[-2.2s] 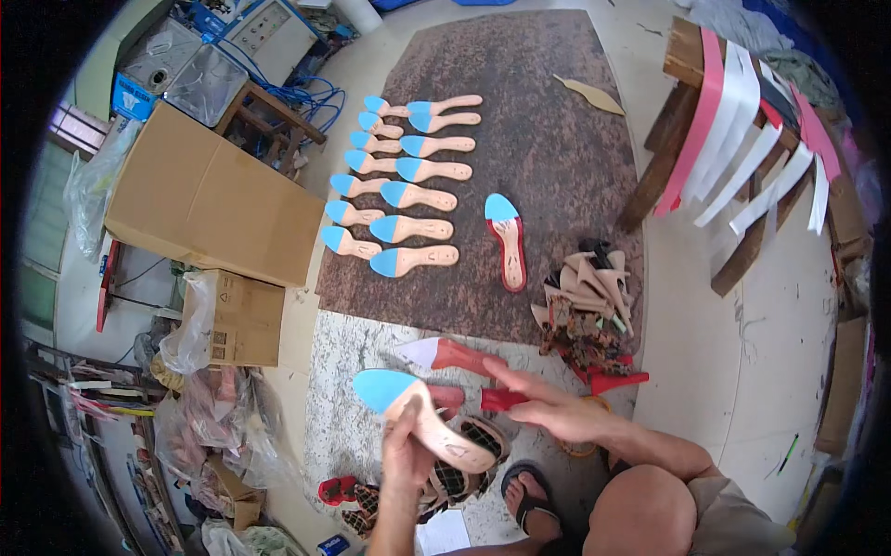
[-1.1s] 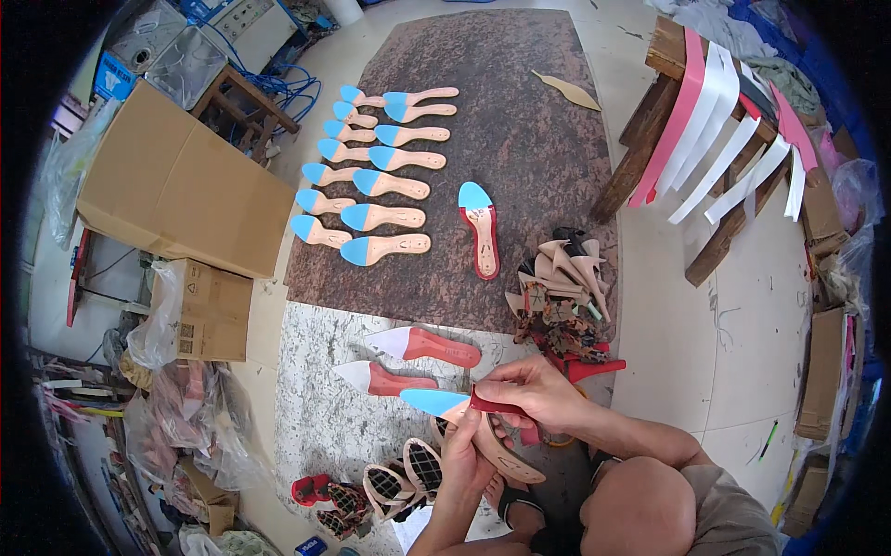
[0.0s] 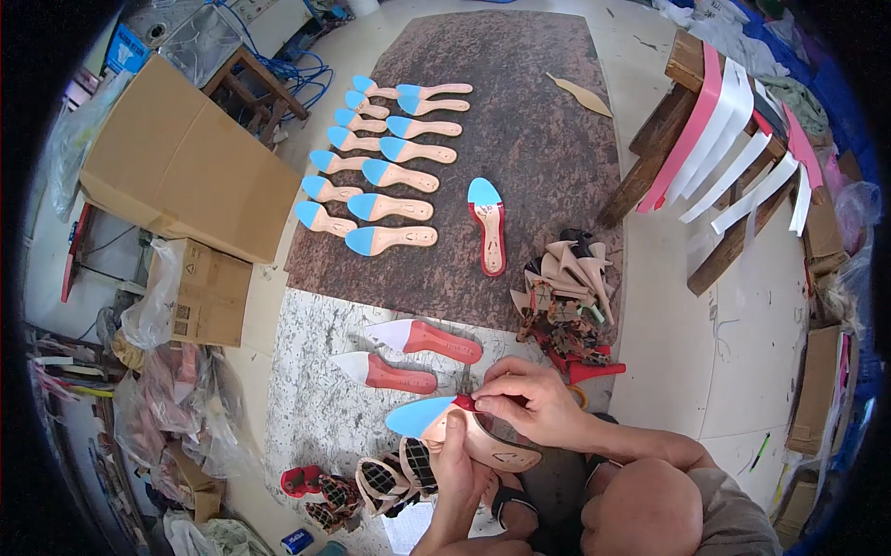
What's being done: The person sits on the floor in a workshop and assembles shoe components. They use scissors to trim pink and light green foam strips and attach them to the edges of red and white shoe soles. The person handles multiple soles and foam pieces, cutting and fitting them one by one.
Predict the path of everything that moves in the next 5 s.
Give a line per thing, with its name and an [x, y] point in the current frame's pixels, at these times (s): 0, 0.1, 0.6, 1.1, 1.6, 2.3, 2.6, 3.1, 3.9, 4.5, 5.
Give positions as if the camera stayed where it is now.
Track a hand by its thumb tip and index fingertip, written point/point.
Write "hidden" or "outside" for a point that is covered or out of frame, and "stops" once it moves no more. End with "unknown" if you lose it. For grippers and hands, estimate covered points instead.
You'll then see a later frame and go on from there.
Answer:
beige insole with blue toe: [465, 432] [462, 433] [471, 424] [464, 426] [470, 418] [468, 414] [465, 398] [393, 392] [398, 384] [480, 373] [425, 388]
red and pink edging strip: [466, 403] [463, 406] [475, 398] [475, 402] [483, 399] [479, 395] [485, 380] [421, 402] [422, 389] [509, 387] [463, 396]
left hand: [453, 414]/[456, 399] [446, 418]/[450, 403] [459, 414]/[462, 400] [465, 412]/[461, 399] [465, 405]/[449, 379] [469, 406]/[443, 371] [463, 399]/[476, 387] [387, 384]/[408, 386] [387, 379]/[416, 380] [490, 378]/[514, 394] [439, 395]/[460, 374]
right hand: [482, 406]/[480, 397] [481, 413]/[481, 405] [479, 399]/[488, 395] [485, 417]/[486, 411] [482, 400]/[488, 398] [483, 415]/[490, 409] [481, 398]/[488, 399] [506, 446]/[478, 423] [477, 416]/[479, 404] [488, 337]/[501, 337] [494, 426]/[493, 404]

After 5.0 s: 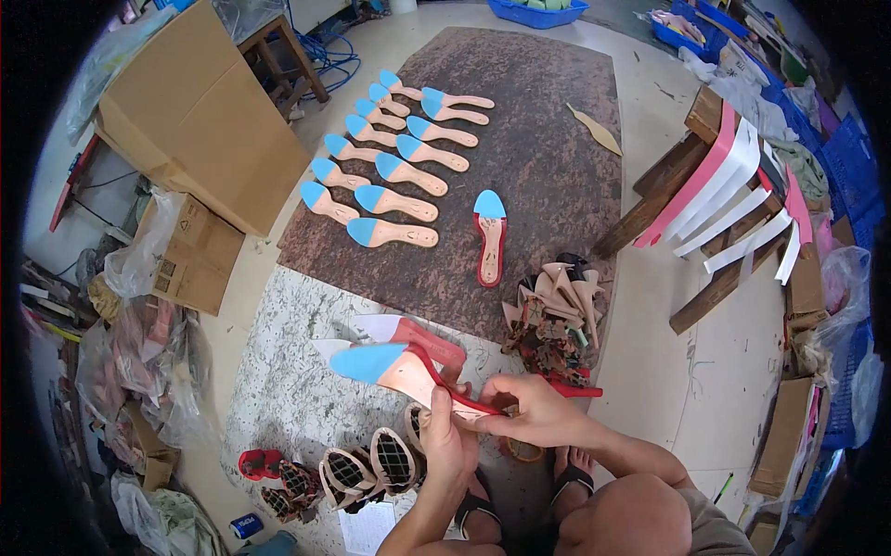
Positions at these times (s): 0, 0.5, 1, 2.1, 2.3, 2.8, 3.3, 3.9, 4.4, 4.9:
beige insole with blue toe: [415, 381] [506, 444] [492, 453] [491, 455] [492, 454] [479, 448] [470, 440] [437, 433] [439, 428] [417, 426]
red and pink edging strip: [452, 393] [528, 443] [532, 393] [489, 412] [490, 415] [472, 415] [466, 404] [430, 407] [430, 404] [392, 393]
scissors with orange handles: [518, 442] [518, 442] [518, 442] [518, 442] [518, 442] [518, 442] [518, 442] [518, 442] [518, 442] [511, 420]
left hand: [429, 390]/[450, 372] [507, 463]/[508, 432] [489, 436]/[512, 443] [469, 415]/[486, 418] [470, 416]/[493, 418] [445, 408]/[481, 413] [483, 421]/[494, 416] [438, 409]/[448, 409] [441, 407]/[452, 408] [404, 399]/[418, 405]
right hand: [480, 427]/[481, 405] [530, 452]/[531, 436] [552, 369]/[562, 380] [517, 439]/[519, 441] [512, 442]/[518, 441] [505, 443]/[508, 437] [497, 440]/[496, 427] [530, 452]/[538, 450] [540, 460]/[545, 454] [528, 432]/[534, 415]

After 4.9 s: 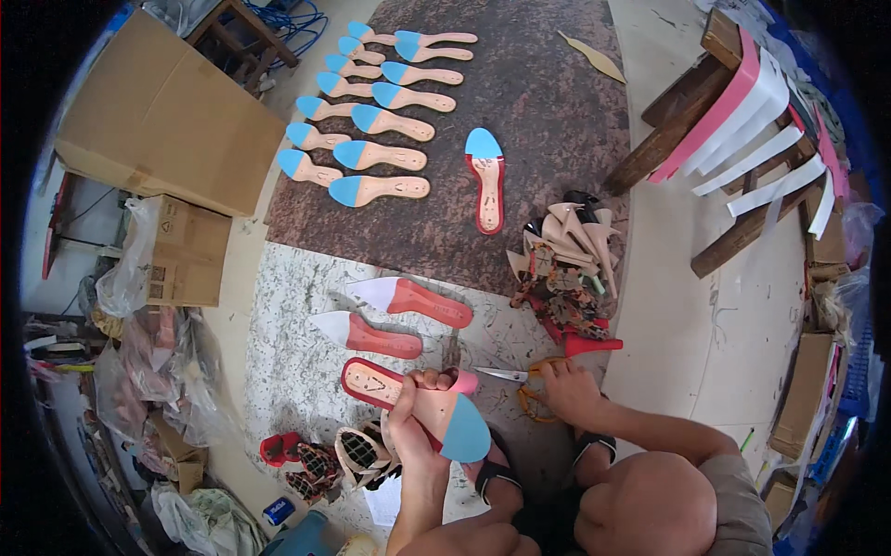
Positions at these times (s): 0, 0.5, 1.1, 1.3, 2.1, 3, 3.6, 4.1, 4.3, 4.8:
beige insole with blue toe: [420, 406] [410, 393] [440, 389] [435, 392] [436, 393] [420, 397] [460, 391] [495, 398] [506, 403] [506, 415]
red and pink edging strip: [390, 373] [388, 372] [412, 370] [412, 367] [411, 354] [404, 372] [447, 351] [495, 359] [465, 377] [481, 389]
scissors with orange handles: [526, 378] [544, 386] [508, 411] [511, 416] [518, 380] [528, 452] stops
left hand: [403, 378]/[419, 382] [391, 370]/[405, 364] [424, 368]/[439, 366] [423, 366]/[439, 365] [440, 370]/[449, 364] [429, 378]/[420, 372] [434, 367]/[469, 394] [505, 381]/[517, 392] [530, 394]/[531, 389] [529, 407]/[534, 394]
right hand: [545, 390]/[550, 372] [541, 418]/[538, 382] [504, 434]/[502, 381] [516, 441]/[514, 389] [533, 405]/[537, 371] [479, 397]/[472, 378] [486, 386]/[490, 378] [464, 326]/[471, 327] [459, 342]/[456, 333] [467, 364]/[467, 337]

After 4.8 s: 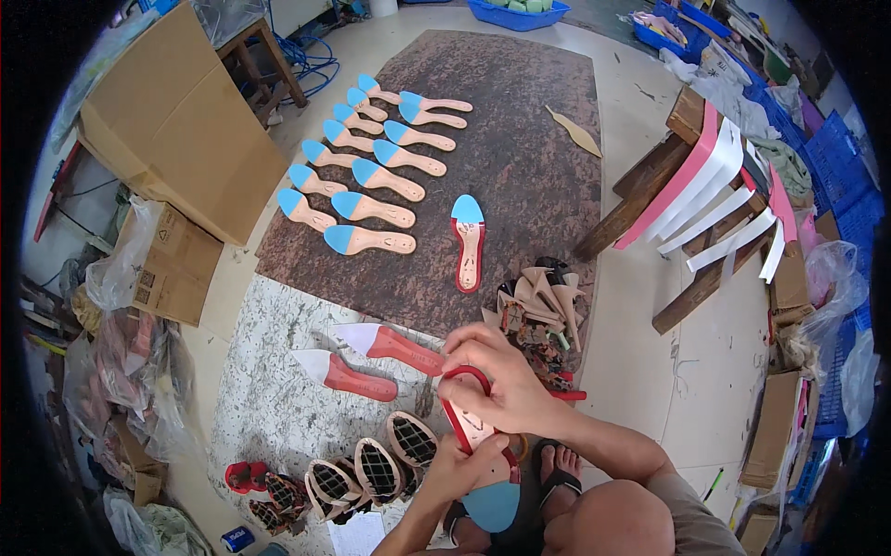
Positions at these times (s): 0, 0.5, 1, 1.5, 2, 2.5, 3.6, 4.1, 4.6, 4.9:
beige insole with blue toe: [479, 445] [462, 408] [460, 431] [459, 416] [449, 418] [450, 415] [428, 405] [382, 409] [398, 406] [419, 411]
red and pink edging strip: [457, 421] [480, 417] [485, 440] [477, 396] [466, 408] [451, 403] [443, 394] [381, 399] [406, 395] [430, 400]
left hand: [499, 441]/[503, 431] [473, 432]/[447, 394] [468, 445]/[469, 417] [466, 434]/[447, 397] [452, 429]/[426, 440] [442, 425]/[424, 436] [405, 413]/[436, 411] [354, 405]/[382, 389] [370, 412]/[399, 391] [393, 410]/[426, 403]
right hand: [447, 395]/[448, 372] [503, 346]/[474, 372] [481, 427]/[492, 416] [502, 389]/[479, 398] [466, 423]/[492, 401] [480, 394]/[481, 383] [437, 432]/[423, 390] [451, 446]/[444, 425] [446, 432]/[455, 417] [456, 436]/[458, 427]

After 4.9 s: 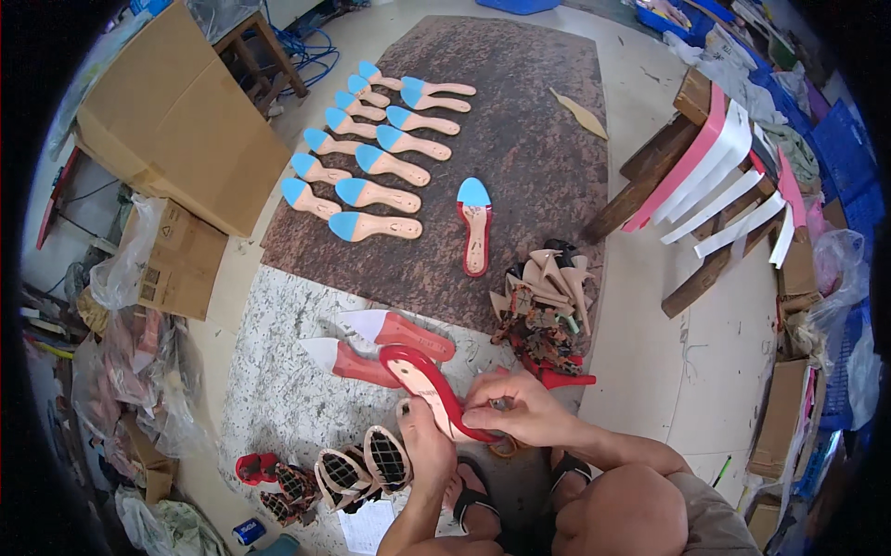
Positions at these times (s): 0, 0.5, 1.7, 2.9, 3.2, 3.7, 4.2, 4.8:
beige insole with blue toe: [430, 396] [461, 410] [514, 206] stops
red and pink edging strip: [441, 385] [480, 420] [525, 221] stops
pink triangular toe cover: [791, 192] [791, 192] [791, 192] [770, 204] [798, 230] [538, 394] [473, 381] [445, 377]
left hand: [403, 396]/[437, 389] [477, 425]/[458, 404] [432, 407]/[419, 387] [500, 369]/[495, 342] [526, 378]/[523, 362] [505, 314]/[566, 314] [419, 333]/[474, 330] [391, 334]/[448, 334]
right hand: [467, 422]/[469, 413] [491, 430]/[472, 393] [727, 194]/[725, 180] [786, 209]/[785, 201] [815, 231]/[810, 220] [555, 364]/[528, 358] [481, 353]/[462, 348] [439, 343]/[431, 336]

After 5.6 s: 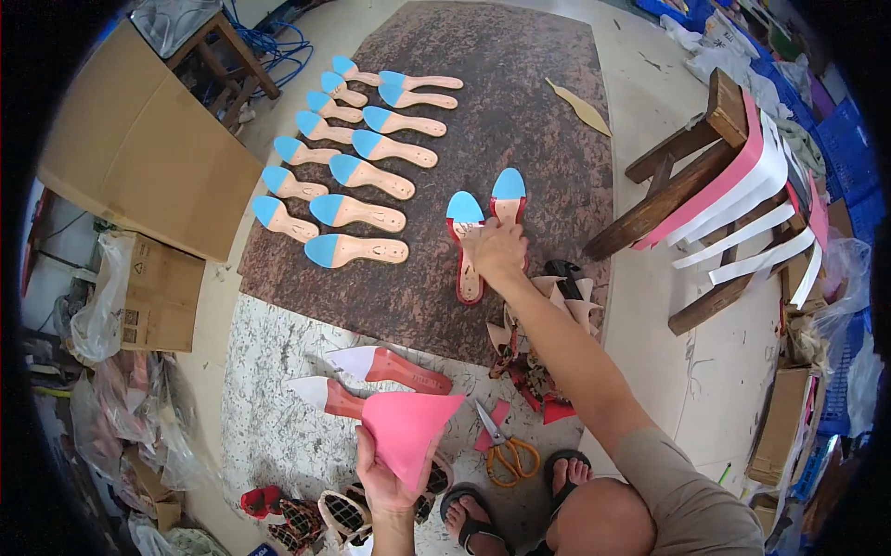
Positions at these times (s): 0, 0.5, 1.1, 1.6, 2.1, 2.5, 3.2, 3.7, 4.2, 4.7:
beige insole with blue toe: [507, 208] [508, 209] [465, 474] [465, 468] [467, 469] [465, 469] [465, 475] [465, 474] [461, 478] [478, 455]
red and pink edging strip: [522, 213] [503, 223] [499, 463] [497, 458] [499, 459] [497, 457] [495, 464] [497, 463] [492, 463] [498, 490]
pink triangular toe cover: [406, 430] [389, 450] [418, 476] [414, 484] [416, 485] [415, 484] [416, 482] [419, 482] [415, 486] [431, 461]
left hand: [351, 430]/[382, 398] [334, 450]/[376, 412] [367, 458]/[421, 429] [366, 468]/[418, 434] [368, 471]/[419, 429] [368, 470]/[424, 433] [369, 467]/[426, 436] [379, 468]/[426, 435] [377, 473]/[424, 439] [381, 453]/[417, 422]
right hand: [472, 241]/[497, 227] [510, 216]/[514, 195] [494, 480]/[483, 478] [490, 476]/[480, 473] [491, 475]/[479, 472] [491, 476]/[480, 472] [489, 474]/[482, 474] [490, 473]/[487, 475] [487, 476]/[496, 480] [499, 436]/[483, 449]

